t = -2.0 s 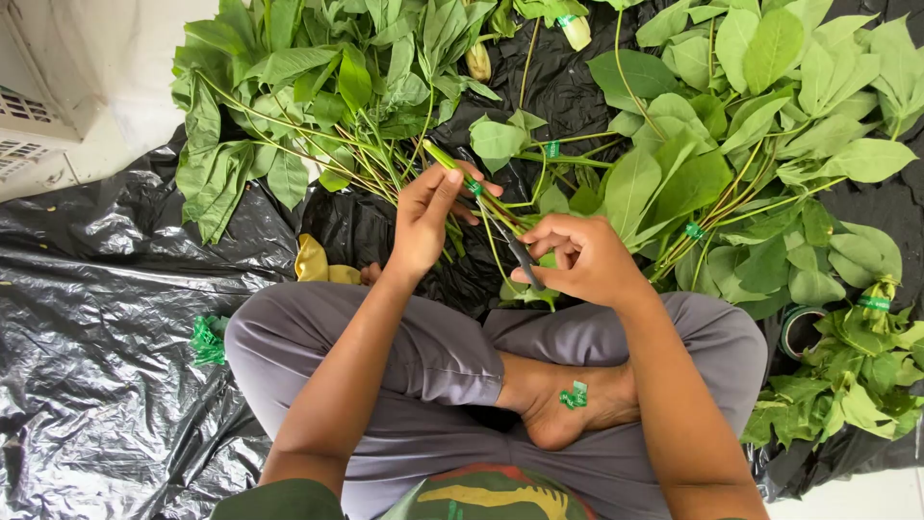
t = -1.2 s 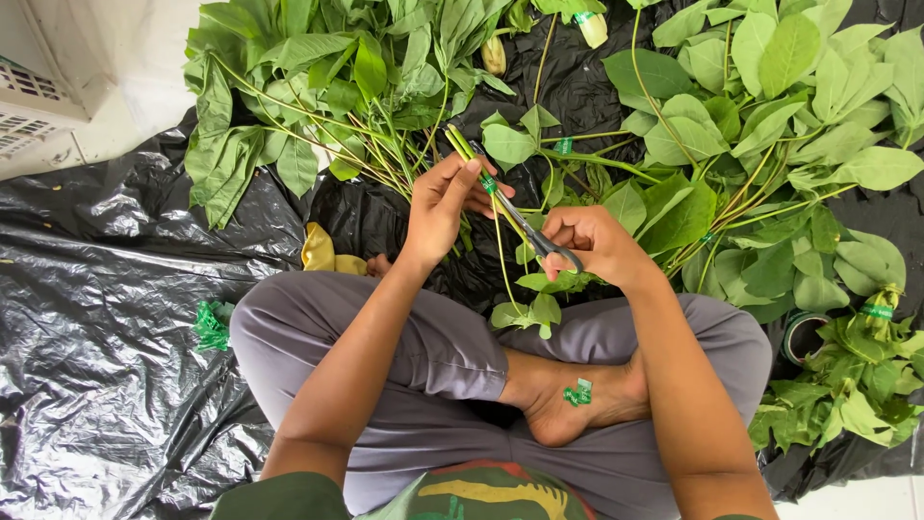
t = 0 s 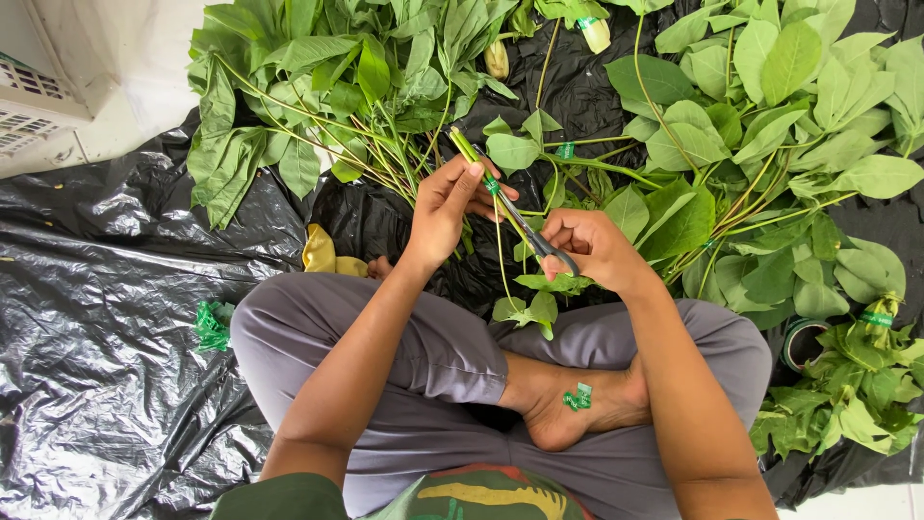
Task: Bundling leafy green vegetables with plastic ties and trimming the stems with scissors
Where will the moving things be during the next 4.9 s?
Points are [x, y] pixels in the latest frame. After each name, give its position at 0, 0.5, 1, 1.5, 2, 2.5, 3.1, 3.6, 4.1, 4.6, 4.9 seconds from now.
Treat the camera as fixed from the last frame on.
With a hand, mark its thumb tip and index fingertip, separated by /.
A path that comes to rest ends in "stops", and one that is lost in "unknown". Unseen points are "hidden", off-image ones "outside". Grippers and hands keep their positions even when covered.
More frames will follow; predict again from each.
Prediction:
green-handled scissors: [533, 235] [534, 236] [528, 236] [522, 233] [528, 236] [544, 202] [564, 183] [590, 142] [626, 125] stops
small bunch of leafy stems: [524, 237] [524, 237] [519, 238] [510, 248] [511, 251] [500, 251] [511, 255] [527, 258] [548, 331] [524, 498] outside
green plastic tie: [491, 185] [492, 185] [489, 180] [483, 178] [487, 181] [468, 171] [489, 182] [509, 195] [500, 296] outside outside
left hand: [475, 165]/[496, 177] [473, 166]/[495, 177] [472, 161]/[492, 174] [466, 157]/[489, 170] [470, 163]/[494, 174] [448, 151]/[473, 163] [478, 180]/[502, 165] [497, 195]/[513, 182] [503, 298]/[514, 273] [491, 500]/[490, 501] outside
right hand: [544, 265]/[546, 251] [542, 264]/[545, 250] [529, 264]/[538, 237] [529, 255]/[536, 232] [532, 262]/[531, 247] [537, 230]/[550, 209] [571, 205]/[570, 201] [580, 185]/[576, 181] [536, 333]/[526, 311] outside outside

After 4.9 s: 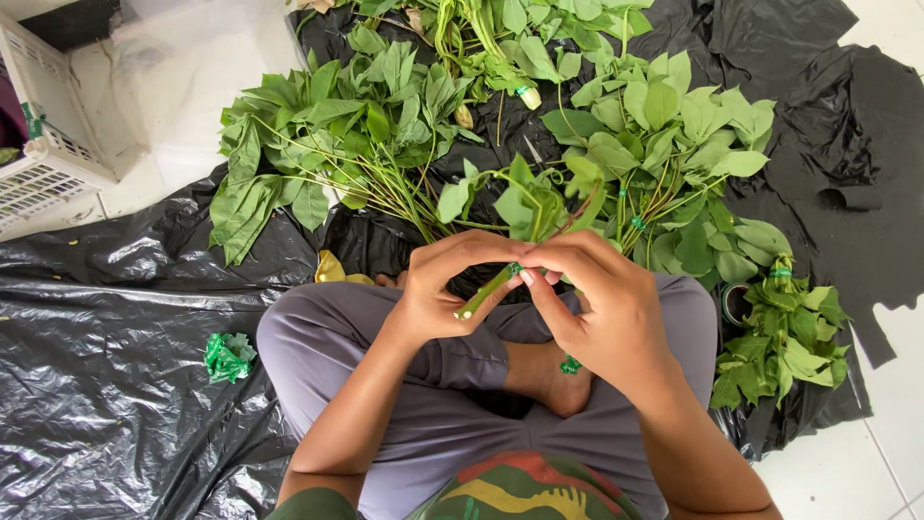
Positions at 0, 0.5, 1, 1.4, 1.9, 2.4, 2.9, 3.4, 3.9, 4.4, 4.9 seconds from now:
small bunch of leafy stems: [541, 234] [549, 234] [528, 216] [505, 205] [485, 211] [505, 218] [542, 226] [565, 231] [581, 219] [574, 232] [508, 205]
green plastic tie: [514, 269] [526, 274] [521, 257] [517, 245] [514, 243] [538, 244] [569, 321] [572, 319] [572, 337] [572, 337] hidden
green plastic tie: hidden hidden hidden hidden hidden hidden hidden [605, 256] [604, 213] [602, 181] [540, 184]
left hand: [516, 270]/[522, 250] [519, 268]/[530, 269] [498, 255]/[504, 255] [495, 237]/[513, 224] [472, 210]/[465, 204] [496, 214]/[492, 200] [566, 266]/[576, 254] [594, 267]/[602, 254] [575, 222]/[607, 205] [570, 204]/[578, 175] [530, 216]/[530, 202]
right hand: [533, 262]/[520, 263] [547, 269]/[534, 276] [530, 262]/[520, 266] [536, 241]/[522, 247] [524, 236]/[525, 239] [533, 247]/[552, 247] [579, 321]/[594, 303] [584, 321]/[602, 320] [619, 304]/[634, 317] [609, 192]/[617, 170] [543, 184]/[551, 185]

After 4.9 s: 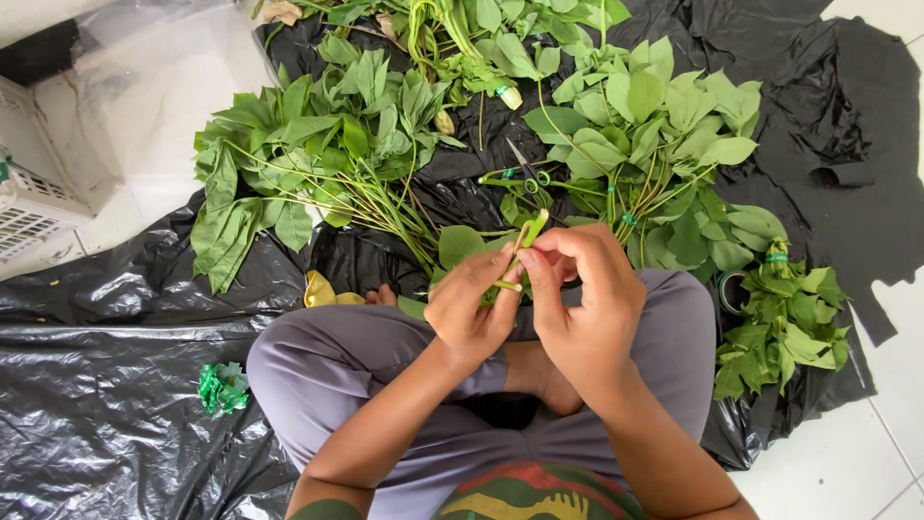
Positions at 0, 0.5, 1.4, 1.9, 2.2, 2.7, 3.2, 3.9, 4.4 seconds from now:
small bunch of leafy stems: [491, 260] [484, 258] [496, 260] [514, 258] [514, 264] [513, 267] [486, 287] [493, 261] [561, 188]
green plastic tie: [520, 246] [547, 288] [573, 329] [577, 326] [576, 335] [576, 335] [576, 335] hidden hidden
left hand: [516, 263]/[514, 250] [503, 252]/[498, 240] [522, 236]/[539, 216] [559, 246]/[574, 232] [558, 248]/[575, 235] [566, 258]/[580, 246] [575, 311]/[570, 314] [552, 308]/[569, 275] [445, 263]/[482, 266]
right hand: [524, 241]/[532, 242] [505, 257]/[502, 260] [575, 321]/[577, 318] [584, 339]/[588, 338] [591, 338]/[626, 347] [595, 338]/[592, 337] [664, 292]/[596, 313] [562, 345]/[543, 326] [551, 314]/[527, 296]

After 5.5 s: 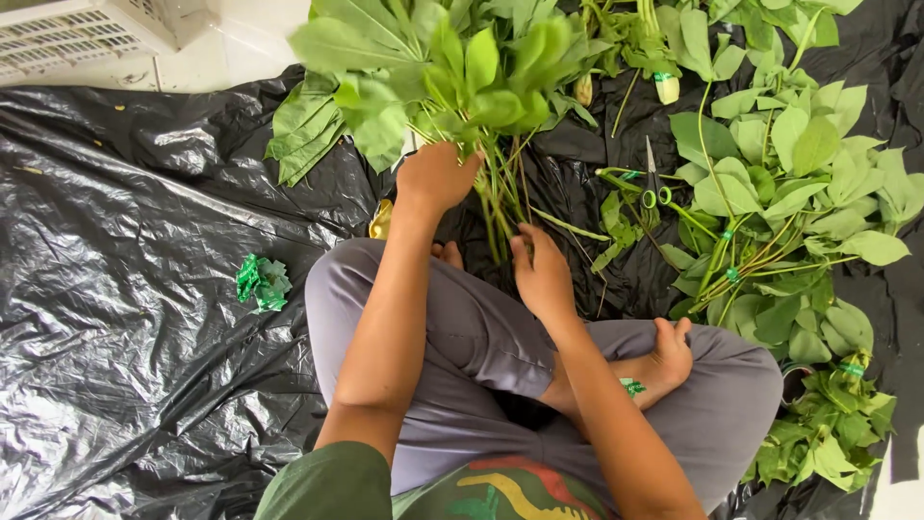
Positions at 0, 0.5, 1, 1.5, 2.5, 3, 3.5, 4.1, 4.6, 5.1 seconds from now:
green-handled scissors: [653, 181] [653, 181] [653, 181] [653, 181] [653, 181] [653, 181] [653, 181] [645, 200] [605, 305] [605, 305]
small bunch of leafy stems: [462, 123] [492, 135] [492, 135] [492, 135] hidden hidden hidden hidden hidden hidden
green printed plastic tie: [630, 175] [630, 175] [630, 175] [630, 175] [630, 175] [630, 175] [630, 175] [630, 175] [645, 214] [642, 209]
bunch of long leafy stems: [684, 211] [684, 211] [684, 211] [684, 211] [684, 211] [684, 211] [684, 211] [684, 211] [702, 238] [709, 224]
left hand: [476, 158]/[452, 173] [563, 215]/[544, 214] [583, 276]/[570, 270] [626, 444]/[614, 411] [680, 430]/[679, 384] [719, 510]/[733, 455] [626, 218]/[624, 195] [636, 203]/[632, 197] [663, 225]/[662, 216] [663, 217]/[660, 216]
right hand: [517, 237]/[521, 230] [561, 356]/[557, 342] [607, 446]/[596, 431] [676, 477]/[679, 474] outside [773, 342]/[770, 333] [668, 229]/[668, 221] [665, 228]/[693, 201] [678, 283]/[667, 266] [685, 223]/[677, 219]

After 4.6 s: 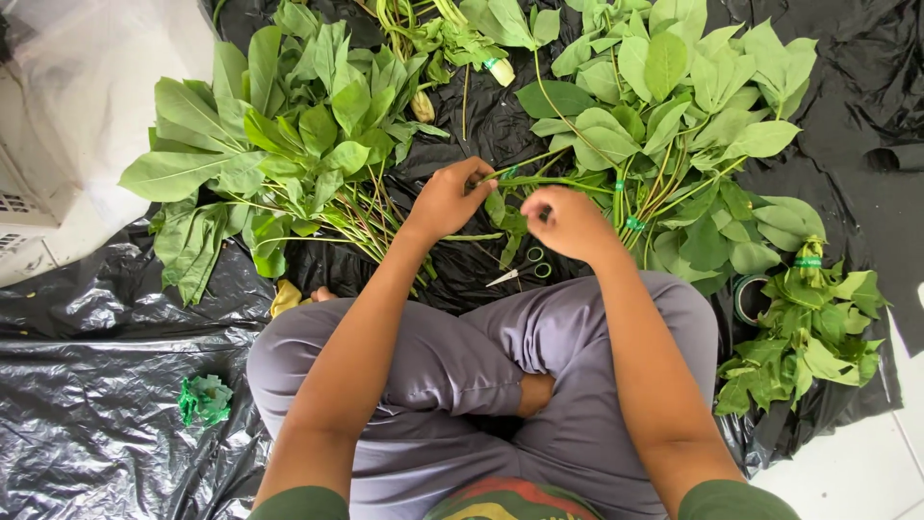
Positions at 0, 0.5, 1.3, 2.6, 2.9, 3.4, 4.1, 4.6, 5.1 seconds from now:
green printed plastic tie: [508, 173] [510, 168] [528, 148] [457, 292] [467, 286] [399, 302] [526, 293] [524, 262] [526, 270]
left hand: [488, 183]/[489, 175] [489, 176]/[490, 175] [481, 184]/[477, 181] [453, 310]/[448, 299] [465, 303]/[458, 289] [403, 317]/[388, 306] [514, 299]/[516, 294] [510, 266]/[510, 267] [517, 271]/[516, 271]
right hand: [534, 226]/[523, 214] [523, 170]/[517, 169] [541, 138]/[532, 144] [524, 290]/[522, 286] [511, 294]/[514, 282] [522, 245]/[526, 240] [566, 254]/[565, 245] [534, 266]/[540, 267] [541, 269]/[558, 278]

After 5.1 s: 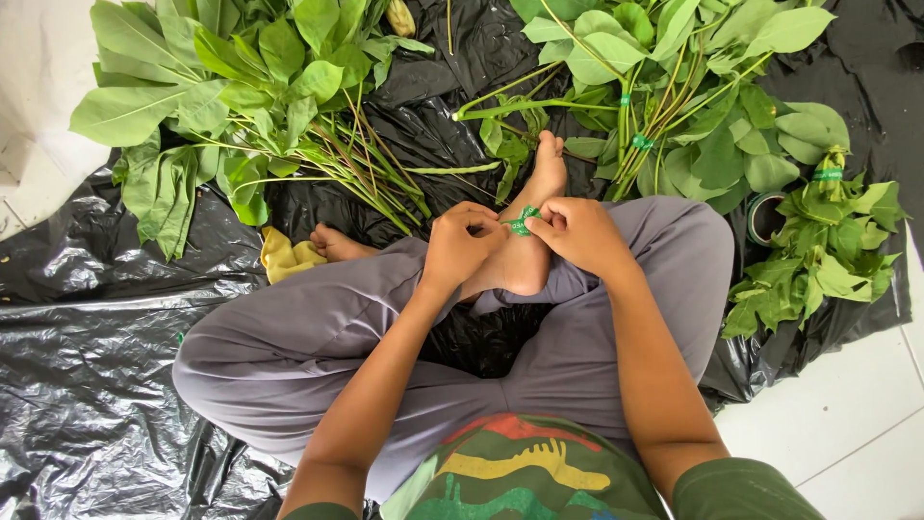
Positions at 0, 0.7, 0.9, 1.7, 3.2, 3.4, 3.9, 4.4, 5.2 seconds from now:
green printed plastic tie: [517, 224] [509, 243] stops
bunch of long leafy stems: [546, 100] [546, 100] [546, 100] [633, 56] [321, 125] stops
left hand: [502, 231]/[502, 231] [490, 195]/[486, 183] [500, 141]/[512, 85] [545, 93]/[541, 61] [426, 286]/[415, 286] [464, 313]/[446, 284] [512, 355]/[490, 321] [545, 304]/[548, 297] [663, 149]/[635, 155]
right hand: [531, 227]/[551, 235] [583, 173]/[590, 168] [569, 174]/[562, 173] [627, 164]/[671, 128] [544, 199]/[548, 188] [585, 173]/[573, 182] [562, 285]/[569, 308] [700, 181]/[713, 173] [685, 194]/[697, 191]

